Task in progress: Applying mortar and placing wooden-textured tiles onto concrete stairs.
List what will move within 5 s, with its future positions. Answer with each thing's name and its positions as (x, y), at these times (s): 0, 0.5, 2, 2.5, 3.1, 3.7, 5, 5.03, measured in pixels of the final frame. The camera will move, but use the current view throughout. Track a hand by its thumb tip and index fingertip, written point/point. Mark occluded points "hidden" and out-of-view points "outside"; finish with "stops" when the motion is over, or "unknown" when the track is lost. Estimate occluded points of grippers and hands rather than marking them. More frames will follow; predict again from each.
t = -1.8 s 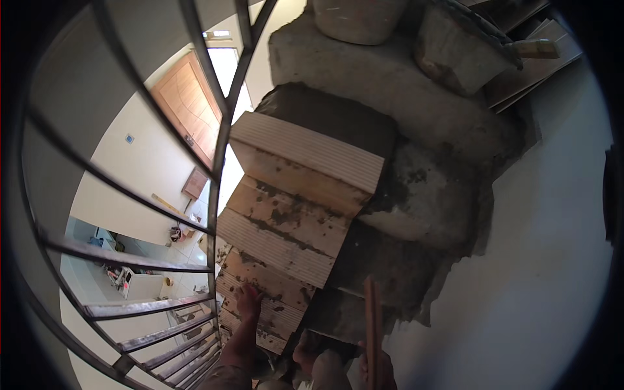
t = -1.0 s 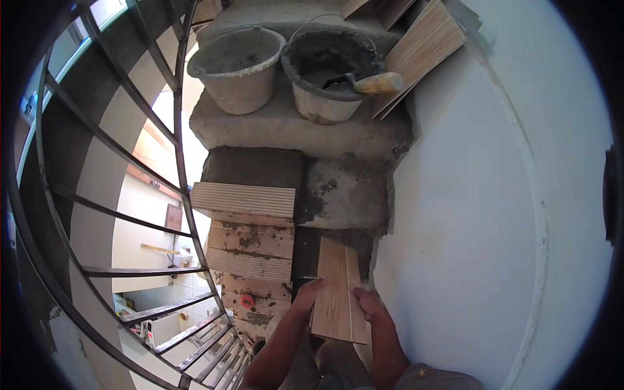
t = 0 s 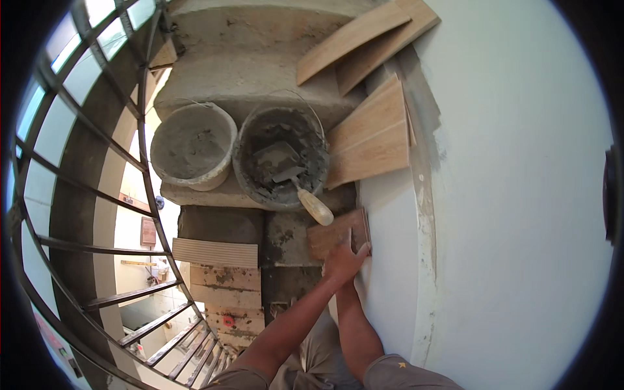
narrow wood-look tile: (336, 236) (313, 248) (219, 229) (216, 232) (218, 235) (252, 249) (298, 227) (297, 228)
wide wood-look tile: (353, 228) (340, 239) (340, 239) (340, 239) (340, 239) (340, 239) (348, 231) (347, 231)
left hand: (369, 246)/(347, 234) (333, 270)/(316, 242) (196, 242)/(201, 240) (199, 243)/(206, 247) (201, 243)/(207, 250) (230, 259)/(228, 260) (334, 234)/(317, 221) (332, 234)/(317, 220)
right hand: (338, 257)/(330, 252) (339, 265)/(324, 261) (260, 234)/(259, 233) (260, 231)/(260, 232) (259, 232)/(259, 233) (303, 258)/(303, 248) (341, 249)/(354, 229) (341, 248)/(355, 228)

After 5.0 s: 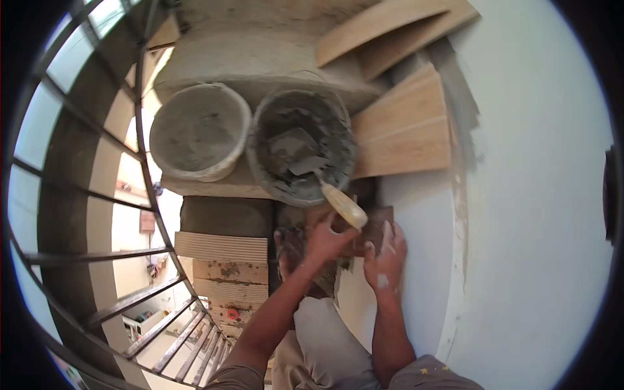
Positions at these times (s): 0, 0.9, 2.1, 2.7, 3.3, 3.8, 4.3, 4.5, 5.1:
narrow wood-look tile: (322, 224) (334, 225) (359, 225) stops
wide wood-look tile: (375, 229) (389, 305) (263, 255) (242, 219) (231, 220) (234, 220) (215, 280) (219, 295) (278, 306)
wooden-handled trowel: (329, 189) (329, 189) (329, 189) (329, 189) (329, 189) (329, 189) (329, 189) (329, 189) (355, 189)
left hand: (359, 232)/(342, 215) (371, 228)/(359, 219) (234, 258)/(242, 249) (223, 228)/(225, 225) (212, 233)/(215, 240) (213, 233)/(218, 239) (192, 276)/(225, 252) (181, 295)/(221, 262) (243, 287)/(303, 269)
right hand: (369, 248)/(384, 227) (409, 297)/(426, 282) (320, 283)/(302, 270) (295, 215)/(300, 216) (277, 205)/(283, 206) (280, 209)/(288, 210) (248, 314)/(252, 292) (282, 283)/(276, 250) (366, 215)/(370, 205)

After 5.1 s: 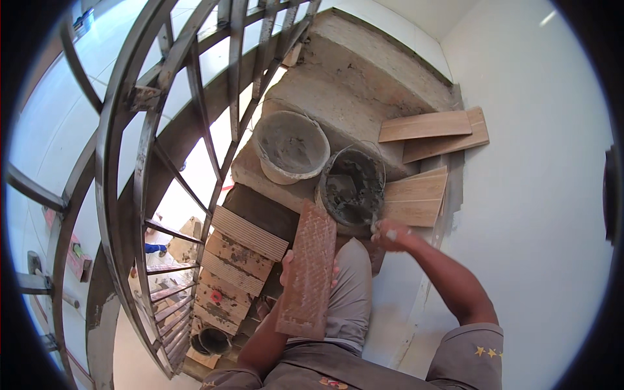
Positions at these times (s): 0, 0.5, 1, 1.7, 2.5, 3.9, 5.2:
wide wood-look tile: (308, 271) (314, 265) (285, 288) (234, 384) (233, 383) (215, 346) (272, 220)
wooden-handled trowel: (373, 222) (357, 216) (341, 229) (356, 220) (300, 232) (286, 331) (357, 208)
left hand: (289, 252)/(331, 254) (297, 248)/(336, 249) (251, 256)/(316, 249) (198, 327)/(271, 290) (208, 316)/(266, 288) (203, 299)/(237, 287) (263, 223)/(265, 231)
right hand: (376, 239)/(379, 235) (359, 229)/(359, 229) (349, 255)/(351, 236) (356, 248)/(361, 231) (312, 276)/(314, 261) (311, 347)/(303, 337) (321, 260)/(325, 256)

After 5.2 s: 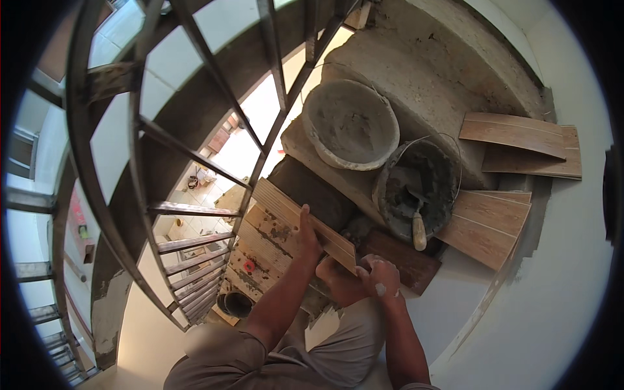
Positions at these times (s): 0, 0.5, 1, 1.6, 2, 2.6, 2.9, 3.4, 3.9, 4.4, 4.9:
wide wood-look tile: (304, 224) (313, 205) (306, 197) (306, 198) (308, 192) stops
left hand: (305, 210)/(307, 217) (322, 194)/(289, 206) (303, 186)/(278, 196) (312, 191)/(287, 196) (307, 193)/(290, 193) (314, 207)/(295, 197) (310, 217)/(294, 198) (310, 216)/(294, 193) (287, 272)/(273, 253) (280, 321)/(274, 323) (157, 304)/(152, 300)
right hand: (360, 271)/(366, 267) (347, 246)/(350, 245) (334, 231)/(337, 234) (338, 234)/(344, 237) (342, 231)/(347, 236) (341, 229)/(346, 233) (338, 228)/(343, 233) (348, 258)/(348, 260) (357, 266)/(356, 266) (361, 267)/(371, 258) (398, 264)/(408, 261)

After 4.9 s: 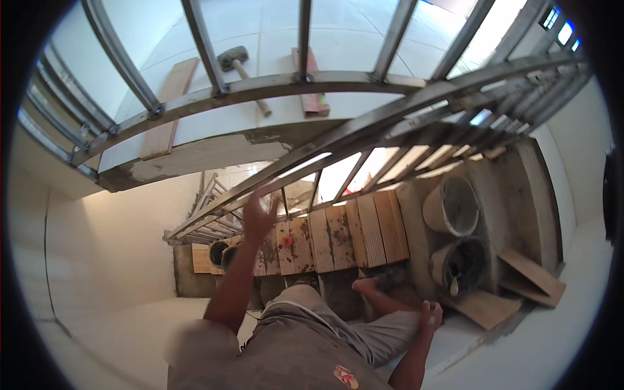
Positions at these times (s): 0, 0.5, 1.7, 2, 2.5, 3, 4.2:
rubber mallet with wooden handle: (242, 74) (249, 84) (429, 260) (427, 259) (419, 251) (421, 243) (419, 231)
left hand: (278, 196)/(271, 190) (236, 108)/(231, 113) (382, 251)/(386, 230) (386, 251)/(389, 228) (385, 251)/(387, 227) (386, 248)/(387, 225) (387, 240)/(387, 214)
right hand: (428, 303)/(431, 307) (421, 306)/(423, 309) (423, 263)/(443, 258) (418, 262)/(438, 263) (412, 253)/(430, 252) (417, 244)/(434, 244) (413, 231)/(431, 230)

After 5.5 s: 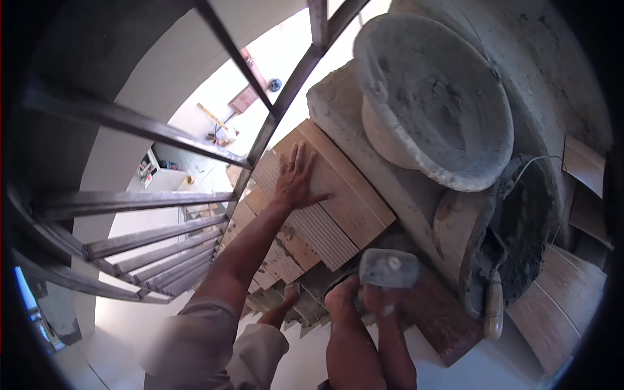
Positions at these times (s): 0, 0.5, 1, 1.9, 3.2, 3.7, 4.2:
rubber mallet with wooden handle: (389, 273) (391, 259) (381, 258) (357, 196) (395, 257) (396, 258) (383, 257)
right hand: (361, 278)/(382, 260) (386, 256)/(380, 259) (373, 256)/(369, 264) (355, 211)/(362, 198) (389, 264)/(393, 262) (392, 263)/(389, 264) (387, 250)/(385, 251)

